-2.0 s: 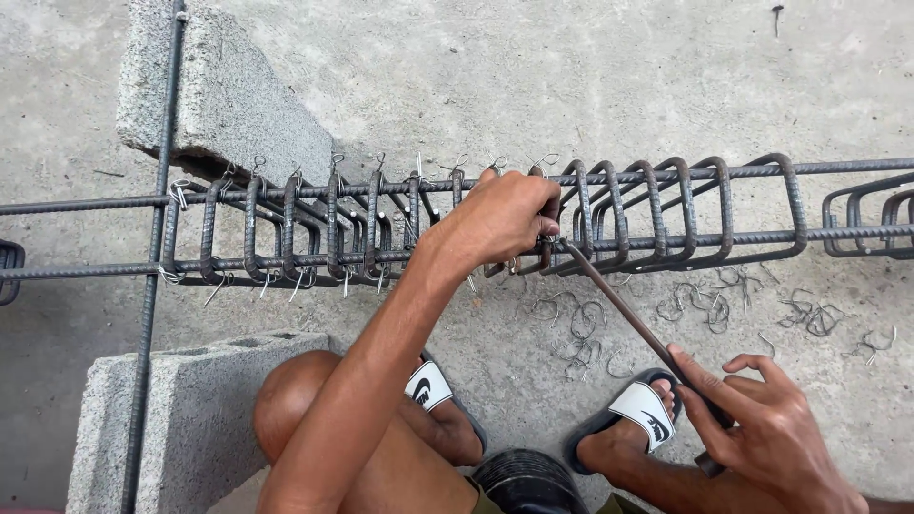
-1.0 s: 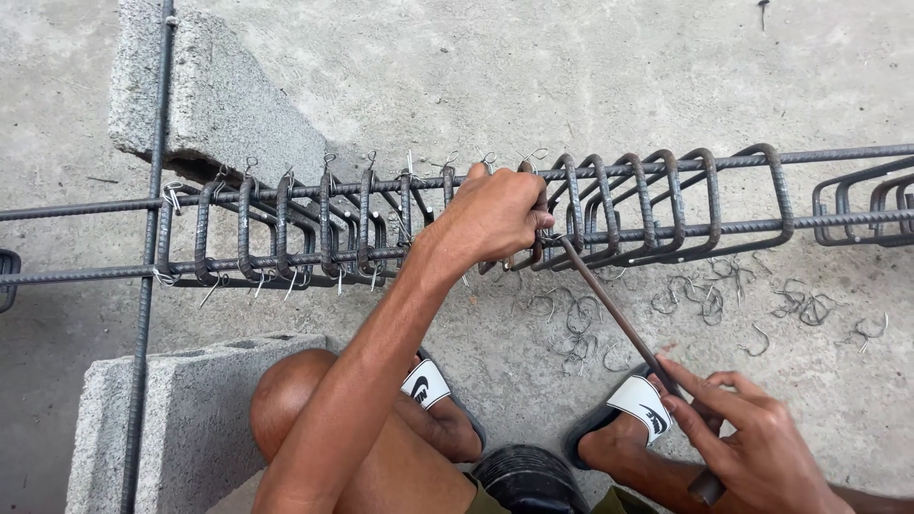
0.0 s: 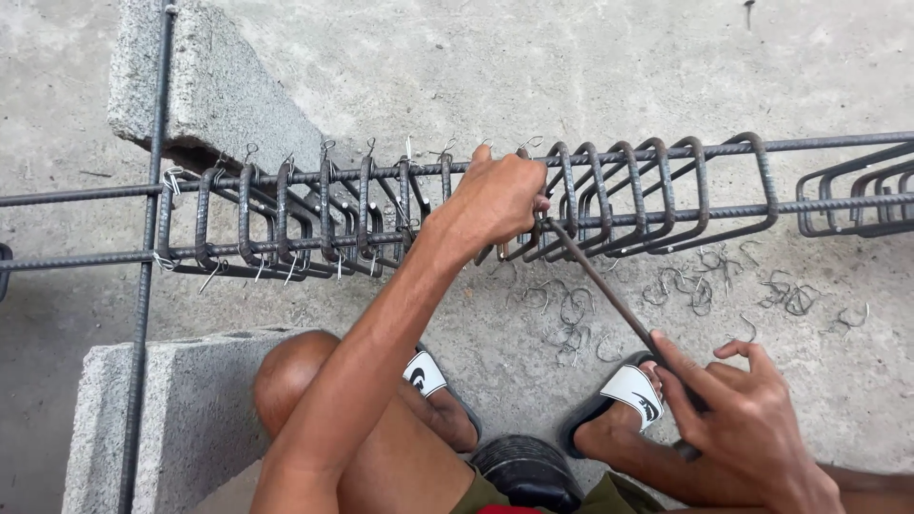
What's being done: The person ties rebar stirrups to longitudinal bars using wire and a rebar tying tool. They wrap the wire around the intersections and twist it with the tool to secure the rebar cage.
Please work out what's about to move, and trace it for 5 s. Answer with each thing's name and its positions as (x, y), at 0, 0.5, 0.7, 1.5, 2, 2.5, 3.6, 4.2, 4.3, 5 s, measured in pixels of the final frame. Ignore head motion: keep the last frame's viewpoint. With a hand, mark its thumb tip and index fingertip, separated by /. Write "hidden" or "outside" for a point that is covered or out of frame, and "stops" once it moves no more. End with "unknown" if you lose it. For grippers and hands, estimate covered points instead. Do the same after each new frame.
hooked T-handle rebar tying tool: (626, 313) (621, 306) (619, 303) (650, 302) (639, 314) (641, 314) (721, 237) (551, 238) (542, 242) (551, 231)
silver tie wire: (541, 218) (542, 219) (544, 218) (542, 228) hidden hidden (525, 231) stops
left hand: (522, 214)/(528, 216) (544, 211)/(532, 206) (529, 204)/(534, 215) (519, 211)/(527, 222) (541, 210)/(534, 218) (547, 231)/(527, 222) (544, 346)/(545, 350) (533, 349)/(531, 355) (510, 348)/(509, 353) (534, 343)/(528, 352)
right hand: (665, 377)/(657, 341) (660, 376)/(656, 335) (659, 372)/(655, 336) (712, 333)/(709, 322) (694, 341)/(693, 328) (683, 353)/(689, 339) (701, 305)/(689, 293) (546, 296)/(532, 293) (537, 295)/(525, 294) (544, 284)/(536, 288)

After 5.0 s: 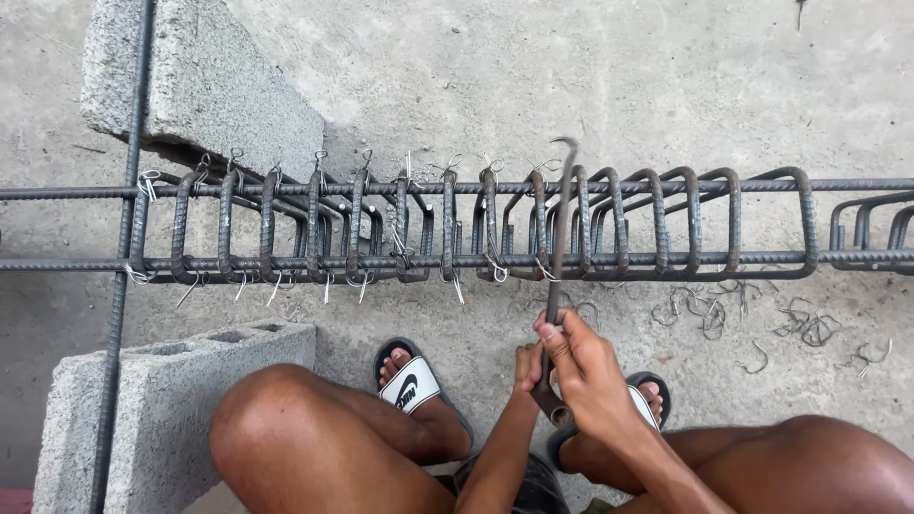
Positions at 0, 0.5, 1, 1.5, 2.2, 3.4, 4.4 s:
hooked T-handle rebar tying tool: (557, 271) (554, 282) (554, 284) (591, 296) (734, 382) (837, 253) (813, 202)
folded silver tie wire: hidden hidden hidden hidden (535, 348) hidden (599, 231)
left hand: (532, 366)/(524, 373) (523, 373)/(524, 372) (550, 364)/(546, 359) (546, 368)/(544, 356) (542, 343)/(551, 343) (602, 385)/(599, 391) (586, 234)/(598, 258)
right hand: (544, 332)/(535, 334) (538, 337)/(528, 340) (546, 332)/(527, 340) (575, 331)/(558, 331) (691, 390)/(665, 383) (829, 286)/(838, 294) (811, 256)/(839, 210)

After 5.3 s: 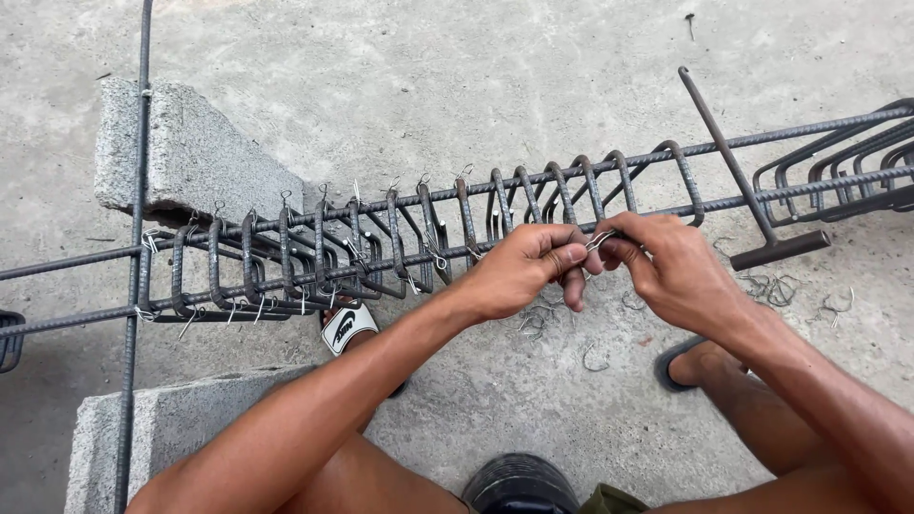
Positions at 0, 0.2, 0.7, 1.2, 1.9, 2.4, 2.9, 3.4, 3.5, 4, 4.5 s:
folded silver tie wire: (597, 241) (602, 238) (596, 219) (580, 246) (592, 274) (588, 299) (575, 273) (572, 270) (566, 276) (574, 271) (583, 247)
left hand: (584, 245)/(593, 269) (582, 244)/(587, 273) (574, 240)/(584, 259) (564, 211)/(564, 226) (585, 269)/(567, 313) (579, 302)/(544, 332) (559, 262)/(553, 302) (555, 259)/(568, 280) (551, 262)/(565, 281) (551, 261)/(555, 297) (562, 236)/(563, 279)
right hand: (608, 243)/(598, 241) (621, 232)/(608, 230) (621, 216)/(617, 200) (609, 256)/(592, 268) (607, 281)/(598, 310) (607, 313)/(606, 332) (598, 291)/(597, 285) (605, 285)/(586, 272) (605, 288)/(581, 276) (594, 285)/(590, 272) (602, 249)/(610, 238)

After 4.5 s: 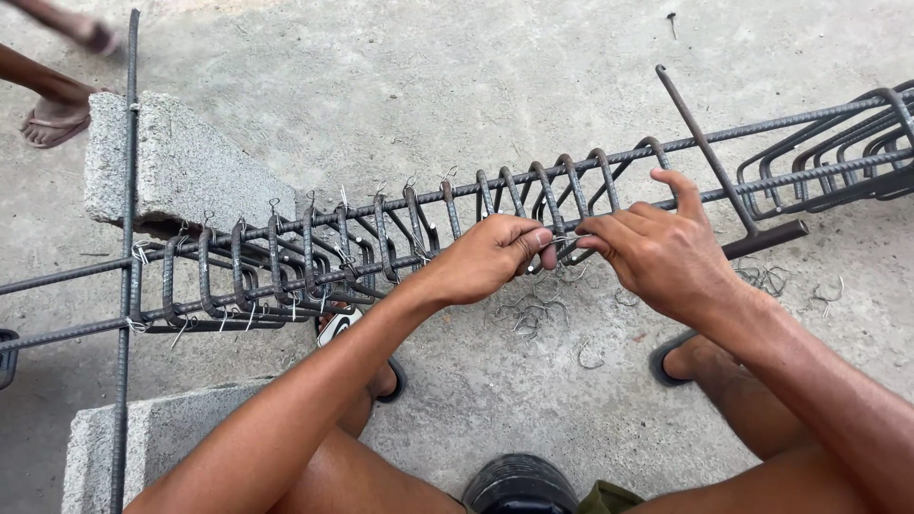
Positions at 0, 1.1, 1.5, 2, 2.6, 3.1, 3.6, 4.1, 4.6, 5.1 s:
folded silver tie wire: (564, 240) (559, 228) (555, 244) (552, 267) (548, 271) (569, 255) (561, 273) (564, 253) (622, 213) (587, 264)
left hand: (542, 230)/(545, 272) (541, 220)/(546, 250) (540, 239)/(549, 270) (538, 273)/(543, 309) (522, 270)/(516, 293) (539, 252)/(536, 290) (533, 272)/(524, 311) (545, 245)/(522, 286) (447, 176)/(494, 173) (441, 180)/(486, 179)
right hand: (583, 241)/(590, 231) (579, 215)/(595, 215) (593, 238)/(585, 232) (611, 248)/(578, 246) (565, 281)/(575, 277) (586, 259)/(597, 263) (576, 278)/(577, 288) (589, 248)/(594, 247) (655, 192)/(667, 211) (660, 216)/(651, 231)

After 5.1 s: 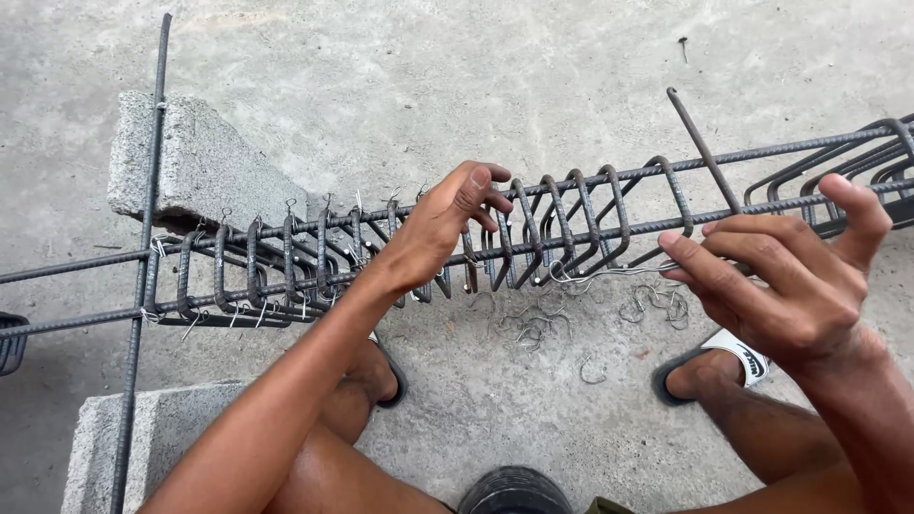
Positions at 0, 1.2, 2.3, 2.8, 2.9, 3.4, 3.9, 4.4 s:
folded silver tie wire: (607, 271) (544, 189) (605, 180) (596, 197) (584, 192) (553, 216) (522, 211) (506, 198)
left hand: (472, 181)/(510, 183) (516, 214)/(486, 257) (502, 246)/(473, 229) (473, 228)/(460, 215) (463, 205)/(458, 178) (493, 177)/(482, 173) (502, 187)/(490, 187) (492, 168)/(486, 176)
right hand: (683, 227)/(674, 241) (680, 222)/(685, 177) (661, 197)/(657, 193) (641, 220)/(639, 211) (629, 223)/(629, 215) (578, 210)/(588, 225) (549, 226)/(546, 210) (554, 221)/(544, 221)

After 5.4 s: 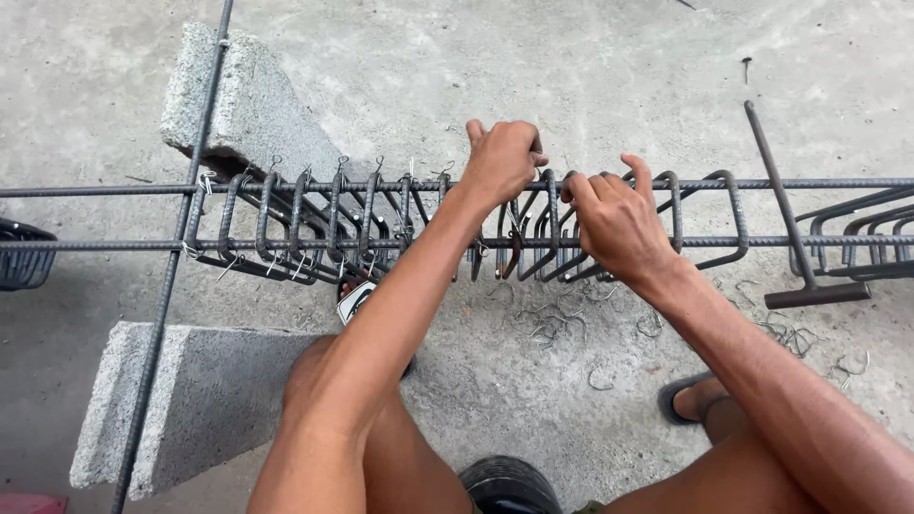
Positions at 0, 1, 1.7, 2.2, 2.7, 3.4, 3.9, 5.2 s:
hooked T-handle rebar tying tool: (781, 194) (781, 194) (773, 203) (780, 197) (746, 196) (594, 237) (586, 246) (553, 292)
folded silver tie wire: (550, 178) (575, 182) hidden hidden hidden (572, 161) (575, 158) (570, 166)
left hand: (547, 163)/(540, 166) (582, 194)/(554, 171) (552, 157)/(558, 171) (550, 158)/(554, 160) (555, 157)/(554, 158) (570, 157)/(555, 170) stops
right hand: (585, 198)/(578, 198) (589, 190)/(594, 162) (788, 232)/(812, 235) (802, 242)/(821, 247) (766, 243)/(763, 243) (600, 285)/(584, 281) (585, 293)/(580, 274) (554, 328)/(530, 339)

